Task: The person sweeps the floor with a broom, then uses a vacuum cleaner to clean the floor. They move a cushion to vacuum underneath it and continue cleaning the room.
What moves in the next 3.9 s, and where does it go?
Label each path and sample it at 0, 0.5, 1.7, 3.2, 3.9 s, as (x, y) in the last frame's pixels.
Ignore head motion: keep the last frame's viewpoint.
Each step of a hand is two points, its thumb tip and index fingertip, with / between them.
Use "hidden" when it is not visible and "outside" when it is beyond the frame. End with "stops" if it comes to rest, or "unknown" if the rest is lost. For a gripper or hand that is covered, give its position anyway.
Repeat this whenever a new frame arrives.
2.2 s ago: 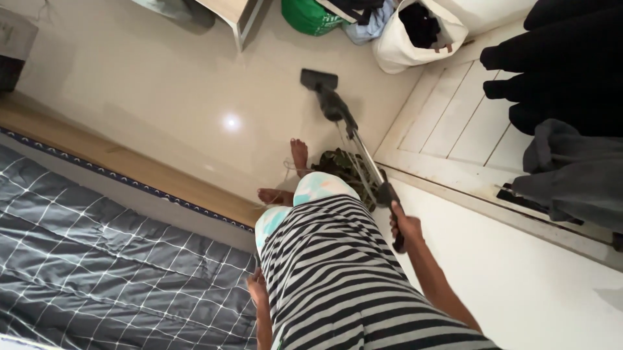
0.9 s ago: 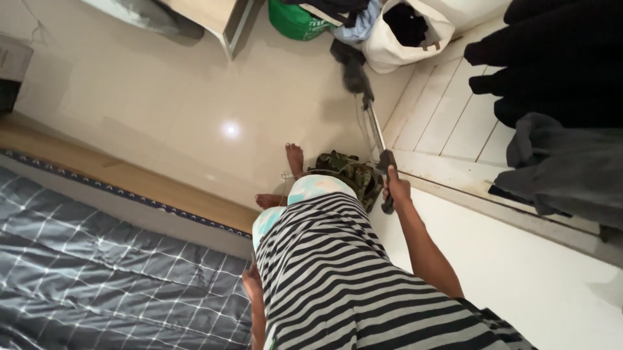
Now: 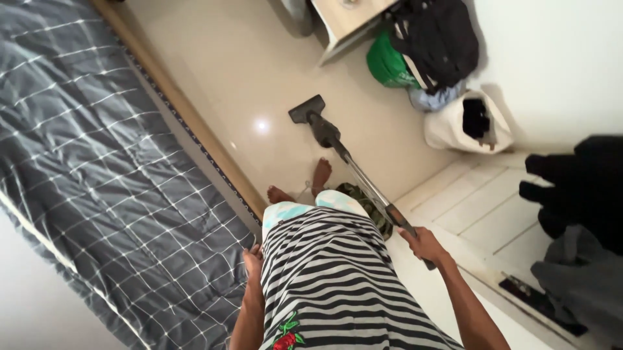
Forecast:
black and silver stick vacuum cleaner: (349, 161) (305, 98) hidden (306, 70) (296, 24)
grey folding floor cushion seat: (297, 15) (297, 15) outside (207, 28) (209, 20)
left hand: (243, 245)/(259, 240) (231, 234)/(245, 232) outside/(275, 0) (249, 77)/(250, 91) (256, 48)/(262, 57)
right hand: (398, 229)/(410, 245) (345, 152)/(353, 169) unknown

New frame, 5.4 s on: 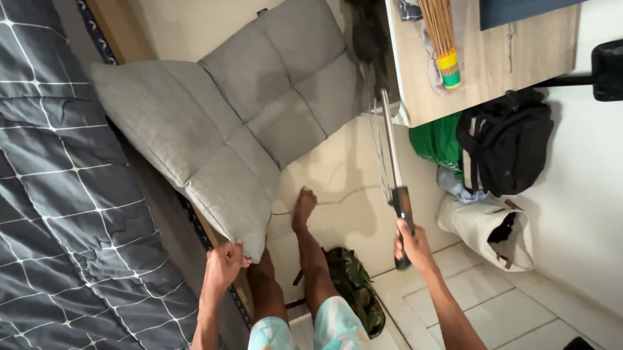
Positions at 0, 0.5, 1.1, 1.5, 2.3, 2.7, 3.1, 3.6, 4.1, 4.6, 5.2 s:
black and silver stick vacuum cleaner: (385, 97) (341, 48) (306, 82) (305, 61) (339, 55) (325, 72) (325, 48) (319, 70) (300, 66) (322, 28) (327, 72)
grey folding floor cushion seat: (234, 122) (237, 127) (227, 128) (218, 134) (189, 101) (162, 108) (164, 110) (165, 108) (172, 111) (186, 101) (174, 100)
left hand: (240, 242)/(232, 263) (243, 239)/(240, 261) (241, 242)/(240, 259) (223, 240)/(224, 251) (168, 181)/(170, 188) (157, 179)/(157, 193) (166, 178)/(163, 194) (168, 189)/(164, 203) (173, 193)/(166, 202) (183, 196)/(180, 204) (169, 185)/(168, 198)
right hand: (397, 221)/(397, 240) (356, 159)/(355, 176) (385, 199)/(389, 217) (369, 169)/(369, 188) (349, 81)/(341, 104) (336, 142)/(327, 162) (331, 82)/(324, 101) (327, 134)/(321, 152) (305, 93)/(297, 109) (329, 35)/(320, 52) (325, 143)/(311, 156)

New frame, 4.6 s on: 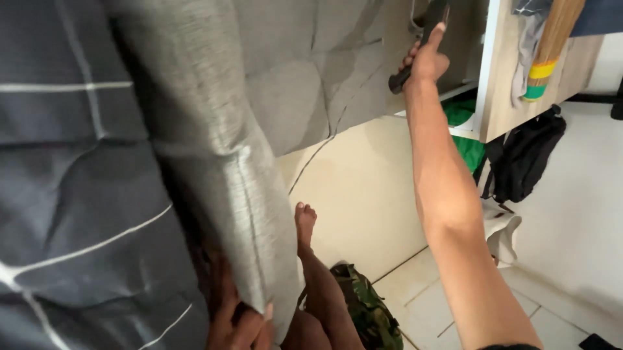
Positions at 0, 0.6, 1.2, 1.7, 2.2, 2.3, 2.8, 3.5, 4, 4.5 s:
black and silver stick vacuum cleaner: (435, 14) (432, 78) (428, 85) (411, 123) (428, 124) (437, 117) (466, 168) (590, 215) (621, 181) (620, 183)
grey folding floor cushion seat: (243, 117) (249, 115) (262, 104) (258, 109) (272, 107) (271, 110) (259, 110) (262, 83) (288, 72) outside
left hand: (268, 308)/(257, 318) (269, 308)/(258, 329) (276, 314)/(305, 276) (264, 302)/(232, 246) (266, 302)/(240, 269) (269, 311)/(262, 319) (294, 318)/(283, 341) (295, 314)/(294, 323) (393, 247)/(384, 263) (381, 165)/(373, 174)
right hand: (444, 25)/(419, 47) (416, 175)/(391, 190) (411, 122)/(388, 136) (366, 185)/(360, 200) (390, 152)/(381, 168) (401, 140)/(390, 155) (431, 231)/(412, 257) (561, 349)/outside (594, 324)/outside (603, 328)/outside

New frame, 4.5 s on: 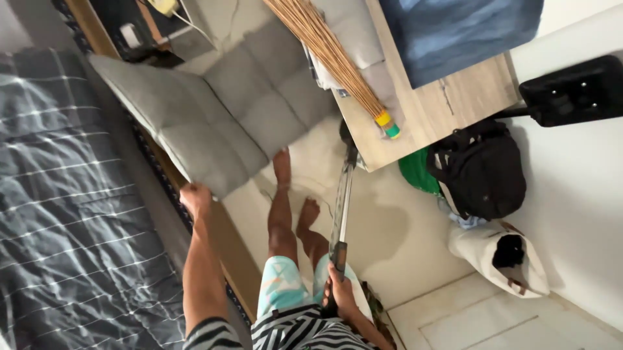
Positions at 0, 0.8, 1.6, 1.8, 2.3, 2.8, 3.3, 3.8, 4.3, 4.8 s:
black and silver stick vacuum cleaner: (349, 180) (283, 233) (322, 277) (354, 277) (329, 246) (268, 251) (225, 269) (213, 265) (156, 251) (182, 231)
grey folding floor cushion seat: (224, 117) (225, 103) (239, 111) (239, 111) (239, 111) (239, 111) (239, 111) (239, 111) (223, 95) (232, 93)
left hand: (196, 185)/(202, 188) (196, 168)/(197, 173) (249, 320)/(252, 312) (258, 336)/(260, 329) (292, 349)/(294, 344) outside (280, 332)/(283, 326) (270, 239)/(282, 236) (200, 289)/(203, 278) (219, 302)/(217, 289)
right hand: (328, 263)/(330, 284) (250, 333)/outside outside outside (436, 279)/(451, 260) (340, 240)/(358, 216) (271, 257)/(297, 236) (243, 312)/(277, 304) (159, 149)/(183, 119) (185, 119)/(209, 120)

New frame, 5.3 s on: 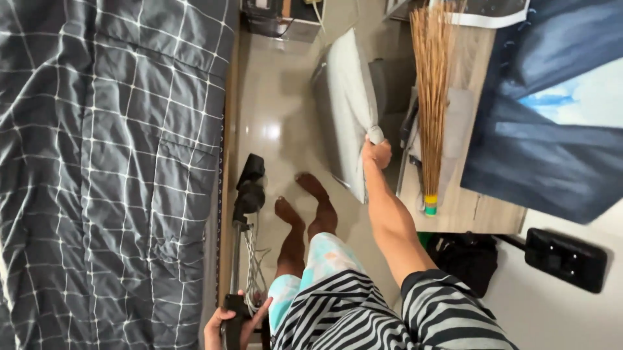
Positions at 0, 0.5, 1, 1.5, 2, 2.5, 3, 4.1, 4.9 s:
black and silver stick vacuum cleaner: (237, 231) (251, 227) (258, 253) (289, 257) (329, 248) (324, 236) (354, 232) (337, 243) (390, 312)
grey folding floor cushion seat: (352, 109) (385, 124) (382, 134) stops
left hand: (236, 309)/(232, 303) (241, 304)/(237, 299) (258, 296)/(259, 285) (329, 280)/(323, 273) (379, 311)/(354, 291) (325, 277)/(313, 262) outside outside outside
right hand: (369, 135)/(378, 145) (382, 147)/(405, 150) (349, 219)/(359, 213) (348, 320)/(341, 316) outside (322, 311)/(318, 325) (351, 284)/(347, 296) (374, 305)/(362, 321) (503, 346)/outside

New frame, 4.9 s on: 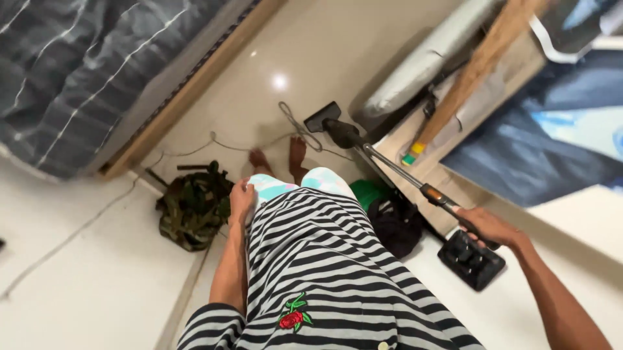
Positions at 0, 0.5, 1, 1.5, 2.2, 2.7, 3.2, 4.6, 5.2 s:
black and silver stick vacuum cleaner: (372, 152) (342, 158) (323, 225) (340, 267) (268, 227) (219, 244) (275, 212) (258, 173) (263, 196)
left hand: (250, 185)/(250, 180) (245, 240)/(246, 237) (217, 262)/(218, 258) (230, 262)/(234, 258) (263, 278)/(263, 271) (266, 289)/(266, 284) (239, 282)/(242, 275) (332, 229)/(332, 224) (351, 222)/(346, 222)
right hand: (451, 207)/(468, 231) (418, 215)/(415, 233) (362, 306)/(356, 322) (405, 337)/outside (342, 255)/(361, 257) (268, 270)/(282, 283) (356, 219)/(385, 223) (254, 90)/(254, 58) (249, 116)/(255, 90)

